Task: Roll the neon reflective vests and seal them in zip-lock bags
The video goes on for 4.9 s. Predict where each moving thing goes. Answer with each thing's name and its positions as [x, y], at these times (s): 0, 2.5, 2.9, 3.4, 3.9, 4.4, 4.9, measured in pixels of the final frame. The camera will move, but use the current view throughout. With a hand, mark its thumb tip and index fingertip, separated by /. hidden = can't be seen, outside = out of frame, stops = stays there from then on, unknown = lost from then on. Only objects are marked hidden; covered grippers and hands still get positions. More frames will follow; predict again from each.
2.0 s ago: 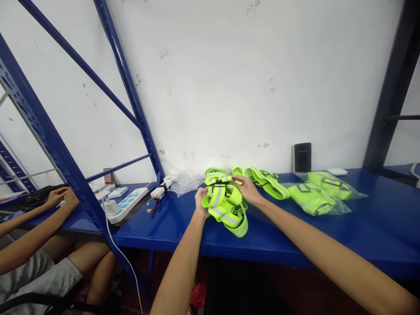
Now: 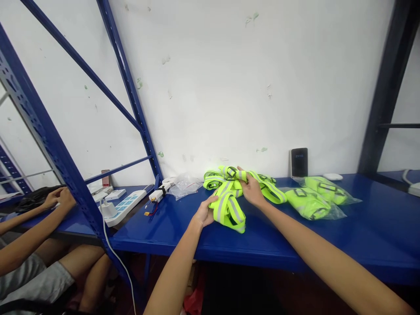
neon reflective vest: [229, 201] [224, 198] [222, 191] [224, 190] [219, 198] [212, 201] [211, 199]
right hand: [240, 179]/[235, 171] [227, 190]/[224, 182] [229, 188]/[227, 182] [231, 192]/[226, 184] [228, 199]/[218, 192] [224, 204]/[210, 198] [214, 205]/[209, 193]

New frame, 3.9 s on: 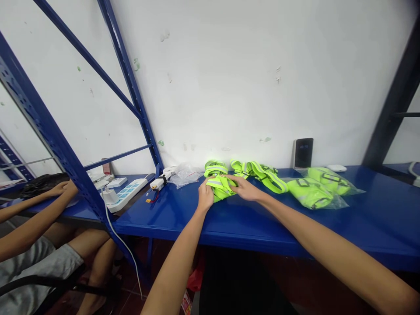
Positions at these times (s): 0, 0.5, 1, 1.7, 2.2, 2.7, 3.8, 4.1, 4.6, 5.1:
neon reflective vest: [220, 186] [213, 190] [212, 188] [219, 188] [226, 184] [231, 180] [229, 178] [228, 181] [226, 184] [226, 187]
clear zip-lock bag: [186, 174] [186, 174] [186, 174] [189, 174] [201, 182] [207, 185] [206, 190] [206, 191] stops
left hand: [211, 183]/[216, 177] [208, 180]/[210, 184] [210, 181]/[212, 185] [196, 178]/[193, 168] [201, 186]/[202, 183] [208, 193]/[212, 183] unknown
right hand: [229, 188]/[219, 181] [225, 193]/[211, 187] [215, 193]/[210, 182] [221, 185]/[219, 182] [229, 177]/[230, 177] [236, 173]/[238, 174] [233, 172]/[237, 173] [231, 174]/[234, 175] [230, 177]/[233, 179] [229, 180]/[231, 180]

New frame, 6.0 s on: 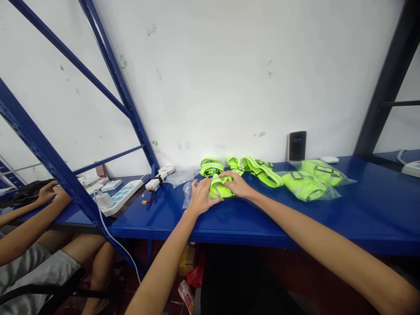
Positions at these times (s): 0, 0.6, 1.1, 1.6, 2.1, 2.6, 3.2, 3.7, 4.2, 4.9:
neon reflective vest: [220, 187] [222, 187] [219, 188] [219, 188] [218, 189] [217, 185] [216, 187] [209, 190] [205, 189] [201, 191]
right hand: [222, 181]/[217, 178] [219, 177]/[221, 181] [217, 182]/[224, 180] [219, 184]/[216, 185] [215, 184]/[218, 183] [215, 181]/[216, 171] [219, 182]/[212, 172] [215, 185]/[220, 181] [218, 195]/[212, 187] [216, 192]/[216, 195]

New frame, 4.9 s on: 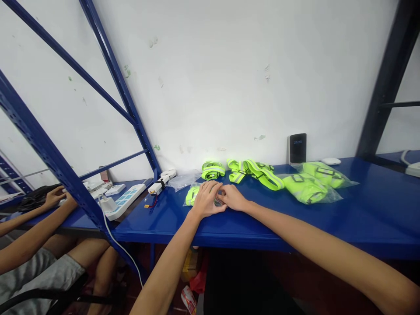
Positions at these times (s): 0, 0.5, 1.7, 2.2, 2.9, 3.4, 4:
neon reflective vest: [203, 194] [210, 194] [212, 183] [212, 188] [215, 186] [218, 203] [219, 214]
clear zip-lock bag: [203, 195] [208, 195] [212, 183] [212, 188] [215, 186] [219, 203] [220, 215]
left hand: [224, 203]/[224, 185] [222, 201]/[220, 185] [210, 190]/[214, 188] [212, 187]/[203, 176] [210, 182]/[211, 182] [213, 176]/[215, 182] [221, 190]/[222, 191]
right hand: [218, 195]/[219, 199] [223, 187]/[221, 185] [221, 186]/[216, 179] [220, 181]/[220, 187] [220, 183]/[219, 183] [223, 182]/[224, 181] [225, 190]/[224, 194]

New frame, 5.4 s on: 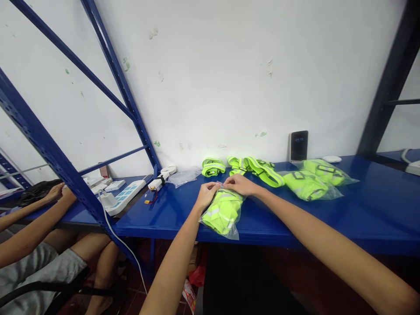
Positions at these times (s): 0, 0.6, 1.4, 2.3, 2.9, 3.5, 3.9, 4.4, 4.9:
neon reflective vest: [222, 213] [222, 212] [222, 215] [226, 219] [229, 216] [228, 216] [230, 218] [228, 218] [226, 219]
clear zip-lock bag: [223, 214] [222, 213] [223, 216] [227, 219] [230, 216] [229, 217] [232, 218] [230, 218] [228, 220]
left hand: [221, 185]/[222, 187] [222, 185]/[221, 189] [219, 187]/[219, 189] [225, 193]/[223, 196] stops
right hand: [224, 187]/[224, 190] [223, 187]/[225, 190] [224, 189]/[225, 193] [223, 195]/[225, 197] [227, 192]/[228, 196] [228, 189]/[232, 191] [227, 189]/[230, 192] [224, 190]/[227, 194] [222, 192]/[227, 195]

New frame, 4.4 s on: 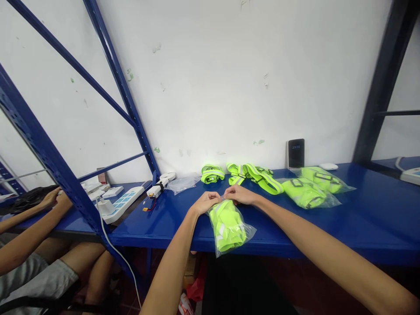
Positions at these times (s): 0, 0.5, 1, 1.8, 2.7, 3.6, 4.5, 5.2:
neon reflective vest: [228, 226] [226, 227] [230, 225] [240, 215] [292, 178] [302, 171] stops
clear zip-lock bag: [230, 227] [227, 228] [231, 226] [241, 215] [292, 176] [303, 170] stops
neon reflective vest: [255, 176] [255, 176] [255, 176] [255, 176] [255, 176] [229, 188] [191, 166] [208, 196]
left hand: [224, 199]/[222, 203] [224, 201]/[223, 204] [222, 199]/[220, 202] [220, 193]/[213, 203] [221, 194]/[221, 193] [210, 187]/[217, 187] [178, 151]/[169, 147] [216, 190]/[216, 184]
right hand: [223, 197]/[226, 202] [221, 199]/[227, 202] [222, 198]/[232, 197] [228, 188]/[240, 191] [284, 154]/[289, 148] [226, 172]/[221, 164] [238, 176]/[239, 168] [231, 180]/[226, 179]

